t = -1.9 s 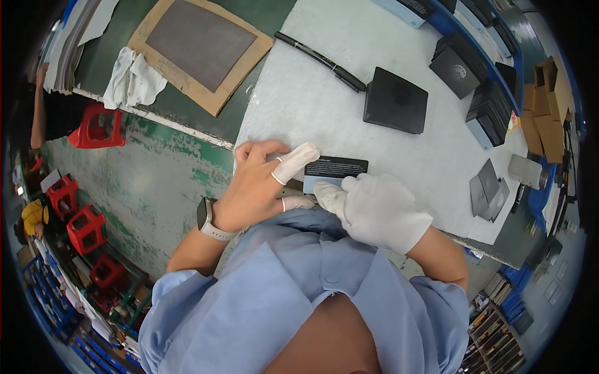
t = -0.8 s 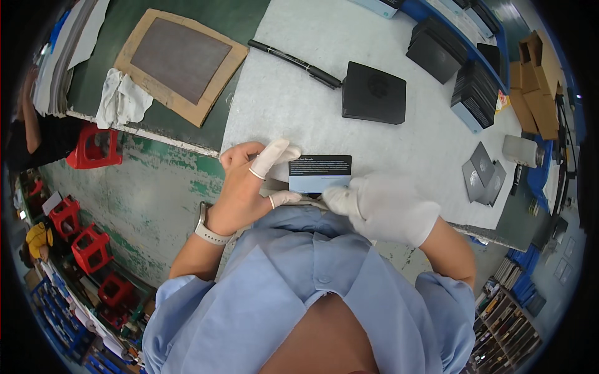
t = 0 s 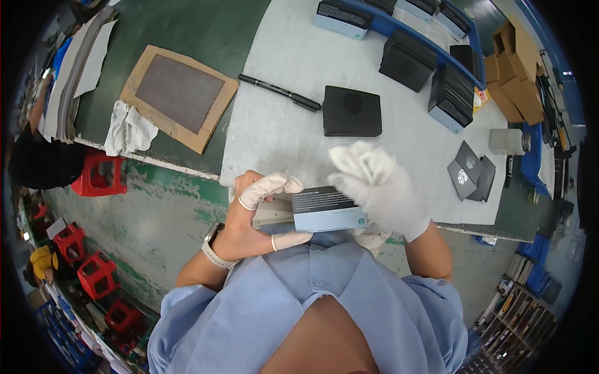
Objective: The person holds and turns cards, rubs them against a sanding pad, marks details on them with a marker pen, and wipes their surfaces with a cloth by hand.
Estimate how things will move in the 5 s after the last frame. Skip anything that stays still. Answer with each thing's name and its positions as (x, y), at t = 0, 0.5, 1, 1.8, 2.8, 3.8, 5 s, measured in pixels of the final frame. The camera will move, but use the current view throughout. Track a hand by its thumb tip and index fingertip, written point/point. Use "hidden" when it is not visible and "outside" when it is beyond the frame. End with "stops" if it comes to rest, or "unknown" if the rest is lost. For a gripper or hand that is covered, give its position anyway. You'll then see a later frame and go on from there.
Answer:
black and light-blue card: (328, 209) (296, 183) (285, 179) (280, 179) (286, 176) (293, 183) (292, 184)
white wiping cloth: (363, 163) (375, 164) (315, 178) (302, 180) (299, 195) (318, 206) (310, 218)
left hand: (305, 238)/(288, 174) (281, 216)/(267, 157) (279, 205)/(259, 142) (280, 206)/(258, 143) (279, 207)/(251, 142) (278, 205)/(263, 144) (276, 212)/(271, 152)
right hand: (337, 177)/(341, 149) (354, 168)/(352, 153) (323, 184)/(312, 170) (320, 189)/(301, 174) (309, 202)/(299, 189) (326, 206)/(319, 198) (320, 219)/(305, 212)

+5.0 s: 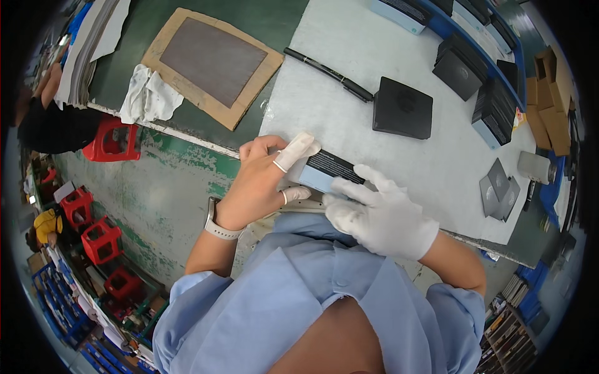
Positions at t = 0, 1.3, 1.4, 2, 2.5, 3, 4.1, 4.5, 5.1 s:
black and light-blue card: (329, 174) (341, 171) (345, 174) (368, 194) (369, 192) (410, 155) (400, 162) (390, 183) (400, 156)
white wiping cloth: (343, 213) (428, 185) (427, 182) (423, 165) (445, 165) (440, 176) (382, 218) (430, 168) (453, 154)
left hand: (306, 201)/(313, 137) (314, 201)/(307, 130) (316, 206)/(299, 129) (332, 221)/(324, 140) (333, 226)/(324, 136) (380, 212)/(361, 112) (371, 208)/(392, 122) (364, 222)/(382, 125) (367, 200)/(349, 118)
right hand: (353, 215)/(338, 206) (406, 188)/(417, 181) (397, 188)/(412, 176) (407, 164)/(416, 149) (421, 153)/(429, 149) (400, 166)/(411, 152) (371, 170)/(372, 155) (400, 171)/(427, 154) (436, 137)/(440, 131)

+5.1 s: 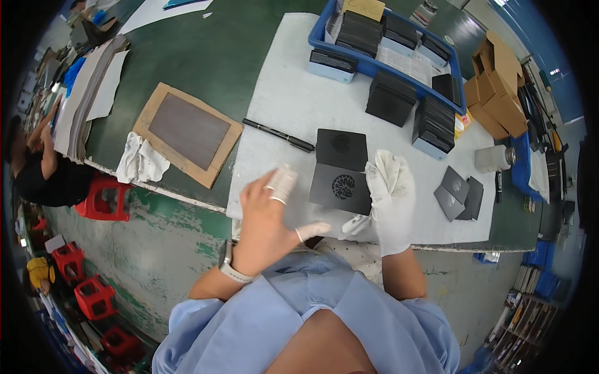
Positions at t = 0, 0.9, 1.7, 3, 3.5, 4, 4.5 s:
black and light-blue card: (341, 189) (326, 218) (322, 218) (339, 223) (339, 220) (325, 207) (334, 218)
white wiping cloth: (387, 175) (344, 184) (336, 190) (366, 165) (397, 162) (399, 178) (368, 161)
left hand: (323, 230)/(293, 167) (340, 254)/(323, 190) (340, 255)/(322, 193) (337, 250)/(318, 222) (332, 253)/(317, 216) (327, 238)/(307, 205) (331, 248)/(315, 213)
right hand: (368, 166)/(372, 160) (326, 200)/(336, 169) (314, 230)/(320, 172) (339, 175)/(343, 159) (372, 161)/(377, 144) (381, 168)/(389, 155) (348, 162)/(355, 153)

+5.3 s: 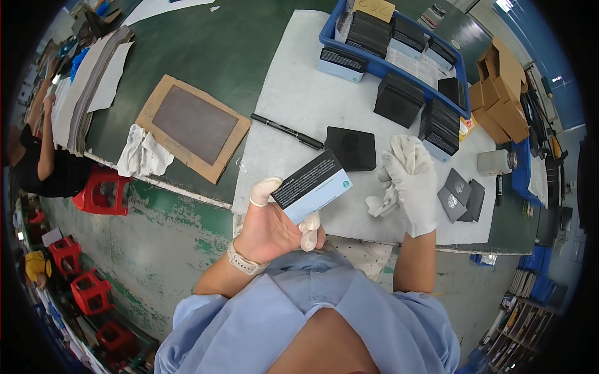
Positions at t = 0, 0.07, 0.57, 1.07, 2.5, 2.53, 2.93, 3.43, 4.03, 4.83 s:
black and light-blue card: (312, 186) (309, 186) (311, 189) (300, 185) (285, 158) (285, 153) (284, 142) (245, 145) (226, 162) (224, 146)
white wiping cloth: (397, 170) (392, 170) (393, 170) (412, 187) (385, 197) stops
left hand: (267, 175)/(322, 182) (269, 175)/(322, 182) (266, 178)/(322, 183) (260, 176)/(308, 185) (222, 172)/(288, 209) (214, 175)/(287, 211) (278, 203)/(273, 200) (294, 206)/(301, 203) (227, 182)/(248, 211) (263, 180)/(248, 189)
right hand: (386, 152)/(391, 144) (380, 153)/(387, 145) (382, 153)/(394, 137) (408, 191)/(410, 174) (313, 125)/(306, 97) (316, 117)/(311, 88) (314, 110)/(308, 86) (278, 117)/(269, 93) (251, 110)/(260, 59) (192, 141)/(231, 137)

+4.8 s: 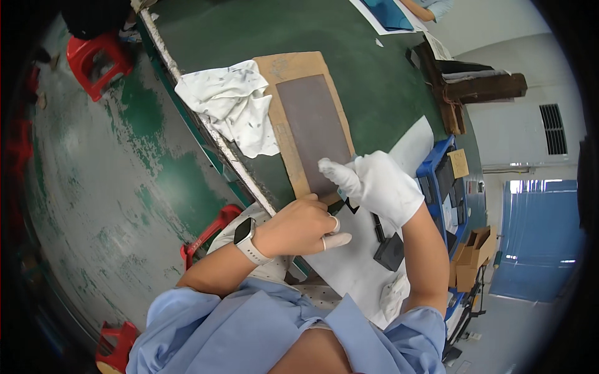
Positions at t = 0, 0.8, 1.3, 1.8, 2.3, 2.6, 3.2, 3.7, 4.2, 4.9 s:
black and light-blue card: (350, 199) (347, 180) (357, 190) (336, 126) (346, 155) (368, 125) (382, 232) (380, 278) (377, 252) (393, 240)
left hand: (345, 242)/(319, 236) (347, 246)/(321, 239) (346, 248)/(320, 242) (348, 249)/(316, 243) (346, 250)/(317, 243) (349, 245)/(342, 219) (358, 253)/(358, 196) (360, 300)/(380, 249) (350, 293)/(364, 220) (351, 254)/(376, 219)
right hand: (327, 167)/(351, 190) (353, 169)/(323, 148) (363, 219)/(343, 209) (351, 133)/(324, 110) (346, 143)/(323, 115) (394, 165)/(365, 150) (386, 288)/(357, 259) (405, 220)/(383, 250) (392, 222)/(389, 208) (398, 236)/(402, 211)

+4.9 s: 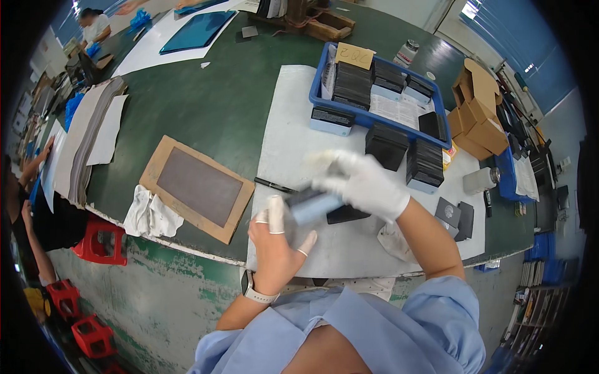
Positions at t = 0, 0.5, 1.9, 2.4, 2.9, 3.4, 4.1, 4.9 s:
black and light-blue card: (314, 203) (333, 127) stops
black card with round logo: (348, 213) (348, 213) (345, 204) (351, 199) (379, 159) (384, 156) stops
black card with round logo: hidden hidden hidden hidden (349, 205) (347, 205) (362, 208) (357, 197)
left hand: (307, 238)/(284, 199) (301, 229)/(280, 203) (333, 229)/(333, 191) (338, 227)/(338, 185) (341, 233)/(335, 178) (336, 235)/(336, 185) (348, 234)/(345, 172) (345, 223)/(334, 166)
right hand: (318, 194)/(306, 169) (351, 122)/(356, 105) (380, 161)/(377, 155) (387, 155)/(380, 154) (396, 164)/(399, 145) (414, 155)/(421, 138) (389, 166)/(387, 159) (400, 156)/(396, 153)

